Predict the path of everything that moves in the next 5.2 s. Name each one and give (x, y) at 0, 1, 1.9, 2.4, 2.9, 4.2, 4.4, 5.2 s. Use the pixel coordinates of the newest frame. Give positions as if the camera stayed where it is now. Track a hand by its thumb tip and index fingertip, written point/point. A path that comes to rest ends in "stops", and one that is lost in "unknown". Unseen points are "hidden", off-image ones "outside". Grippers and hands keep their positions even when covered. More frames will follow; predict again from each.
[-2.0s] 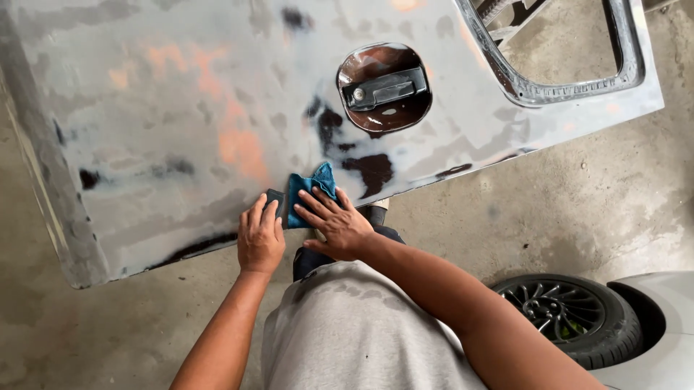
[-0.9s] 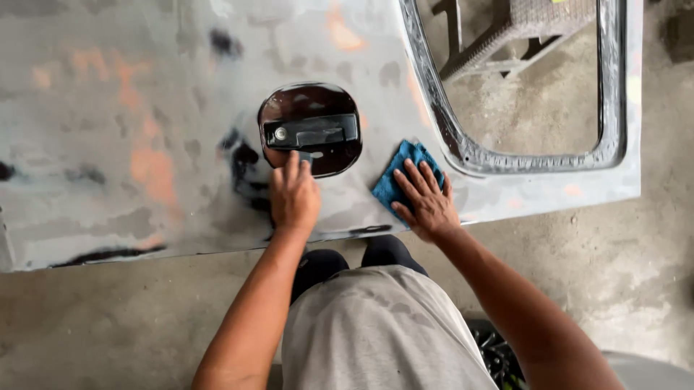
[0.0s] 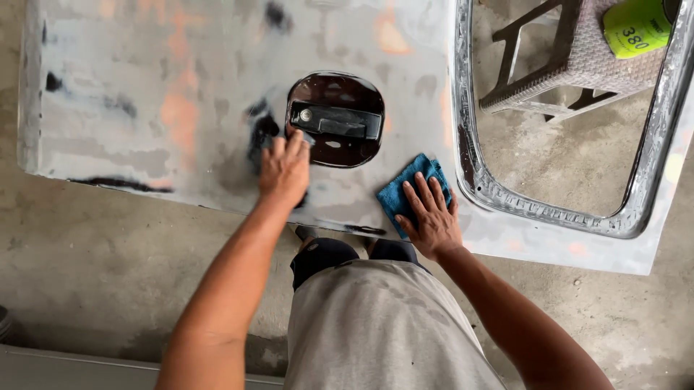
blue cloth: (412, 192) (413, 192) (391, 167) (308, 140) (407, 194) (472, 204) (417, 172) (344, 180)
dark sanding block: (304, 141) (334, 151) (252, 161) (215, 164) (212, 165) (304, 176) (325, 182) (315, 170)
left hand: (307, 159)/(309, 143) (330, 168)/(334, 153) (256, 185)/(252, 164) (207, 188)/(213, 167) (208, 185)/(213, 164) (300, 197)/(304, 177) (325, 202)/(327, 181) (321, 184)/(322, 160)
right hand: (397, 218)/(406, 183) (399, 220)/(407, 184) (375, 190)/(384, 161) (280, 150)/(305, 132) (374, 194)/(411, 181) (435, 203)/(473, 190) (382, 191)/(406, 161) (369, 174)/(363, 161)

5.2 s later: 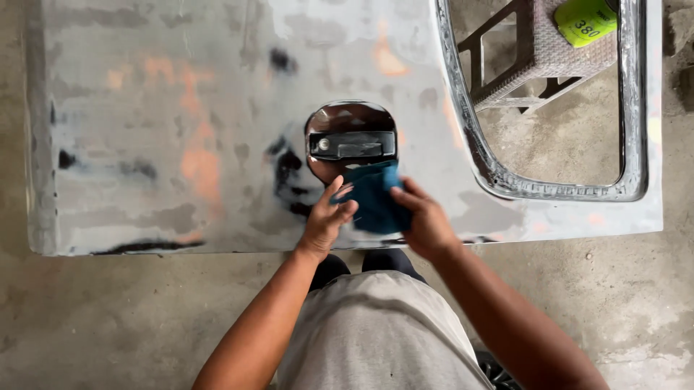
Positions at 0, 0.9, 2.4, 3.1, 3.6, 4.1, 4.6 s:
blue cloth: (375, 197) (270, 193) (257, 133) (255, 127) (254, 126) (255, 121) (416, 120)
dark sanding block: (345, 193) (392, 196) (409, 136) (331, 106) (346, 103) (395, 104) (449, 156)
left hand: (356, 205)/(347, 183) (292, 222)/(286, 188) (289, 153)/(270, 125) (287, 143)/(267, 117) (286, 144)/(265, 116) (288, 141)/(270, 113) (427, 155)/(433, 126)
right hand: (399, 186)/(389, 175) (391, 214)/(393, 195) (411, 155)/(412, 128) (340, 117)/(327, 106) (360, 122)/(340, 107) (398, 113)/(397, 102) (447, 171)/(453, 153)

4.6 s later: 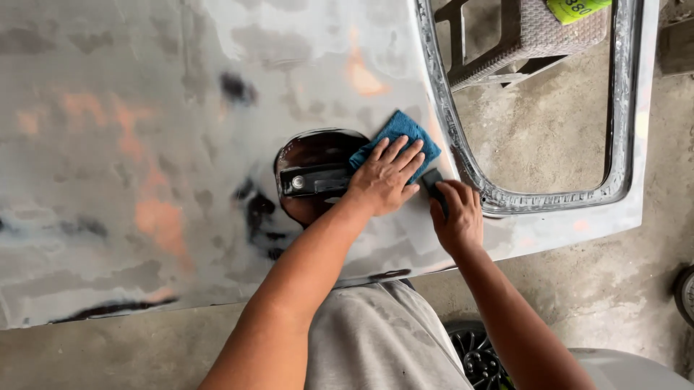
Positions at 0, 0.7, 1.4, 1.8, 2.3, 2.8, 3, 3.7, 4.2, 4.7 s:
blue cloth: (397, 145) (435, 141) (322, 232) (203, 265) (199, 269) (207, 267) (255, 259) (316, 223) (328, 221) (328, 220)
dark sanding block: (435, 186) (464, 224) (475, 221) (291, 267) (381, 258) (452, 260) (322, 274) (373, 257) (371, 259) (382, 260)
left hand: (411, 185)/(416, 151) (437, 181)/(449, 144) (337, 279)/(341, 242) (238, 292)/(220, 259) (236, 299)/(219, 262) (250, 295)/(228, 258) (290, 289)/(277, 251) (348, 236)/(323, 209) (357, 240)/(341, 208) (356, 241)/(340, 208)
right hand: (434, 202)/(439, 183) (464, 238)/(469, 221) (473, 236)/(478, 215) (305, 289)/(288, 270) (386, 271)/(381, 255) (443, 272)/(449, 254) (337, 285)/(322, 272) (391, 270)/(373, 254) (396, 272)/(373, 257) (407, 264)/(386, 253)

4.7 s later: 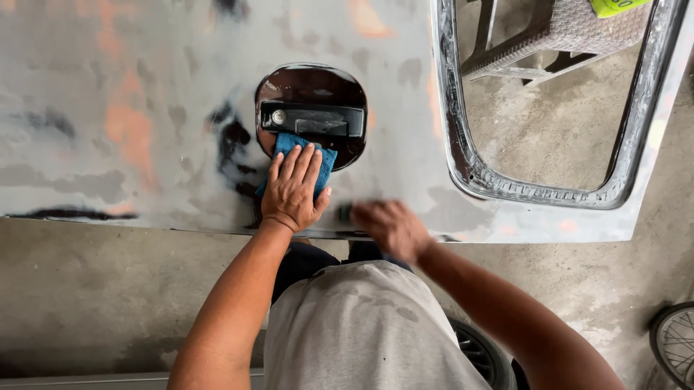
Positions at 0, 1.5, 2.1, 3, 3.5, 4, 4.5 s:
blue cloth: (301, 161) (299, 162) (299, 163) (359, 206) (426, 86) (407, 205) (377, 198)
dark sanding block: (350, 214) (420, 78) (398, 102) (437, 198) (457, 217) (461, 218) (554, 225)
left hand: (326, 189)/(316, 151) (325, 190)/(316, 153) (326, 187)/(317, 151) (379, 235)/(375, 199) (441, 120)/(452, 82) (411, 245)/(427, 211) (380, 239)/(393, 205)
right hand: (375, 224)/(356, 208) (422, 103)/(418, 86) (411, 115)/(401, 103) (440, 216)/(436, 197) (455, 234)/(461, 215) (459, 236)/(465, 217) (540, 231)/(552, 223)

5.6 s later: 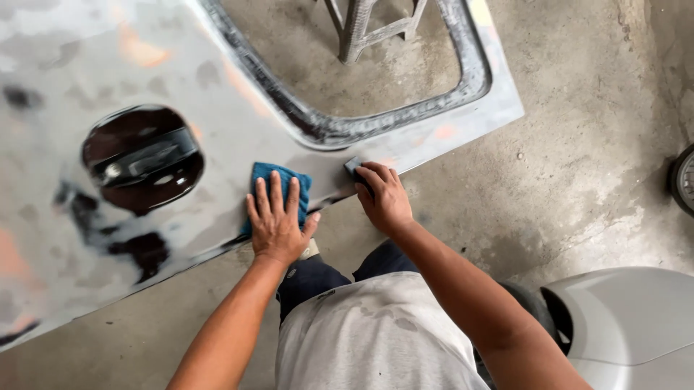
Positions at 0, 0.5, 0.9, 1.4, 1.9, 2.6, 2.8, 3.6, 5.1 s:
blue cloth: (278, 192) (466, 114) (498, 107) (272, 186) (237, 204) (237, 203) (238, 204) (237, 205) (416, 141)
dark sanding block: (358, 171) (523, 142) (541, 153) (446, 124) (423, 140) (468, 117) (325, 194) (287, 204) (499, 138)
left hand: (316, 212)/(292, 177) (483, 149)/(479, 111) (504, 143)/(513, 111) (309, 208)/(286, 178) (274, 210)/(243, 188) (275, 208)/(244, 186) (274, 209)/(244, 187) (273, 211)/(244, 187) (420, 167)/(437, 137)
right hand: (359, 186)/(357, 167) (520, 151)/(521, 138) (539, 159)/(542, 148) (445, 136)/(446, 119) (422, 144)/(418, 134) (458, 127)/(459, 118) (361, 196)/(342, 183) (307, 216)/(289, 205) (498, 147)/(497, 134)

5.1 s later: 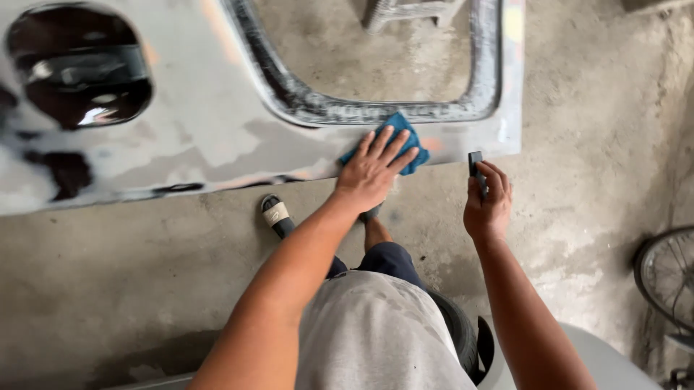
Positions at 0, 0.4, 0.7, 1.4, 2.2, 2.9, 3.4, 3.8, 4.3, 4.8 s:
blue cloth: (390, 145) (135, 167) (15, 191) outside outside outside outside outside stops
dark sanding block: (477, 170) (369, 148) (195, 170) (160, 126) outside outside outside outside outside outside
left hand: (389, 172)/(416, 148) (167, 194)/(146, 160) (52, 201)/(9, 177) (20, 191)/outside outside outside outside outside outside outside
right hand: (473, 179)/(477, 165) (367, 160)/(368, 144) (207, 185)/(194, 169) (171, 143)/(157, 120) outside outside outside outside outside outside

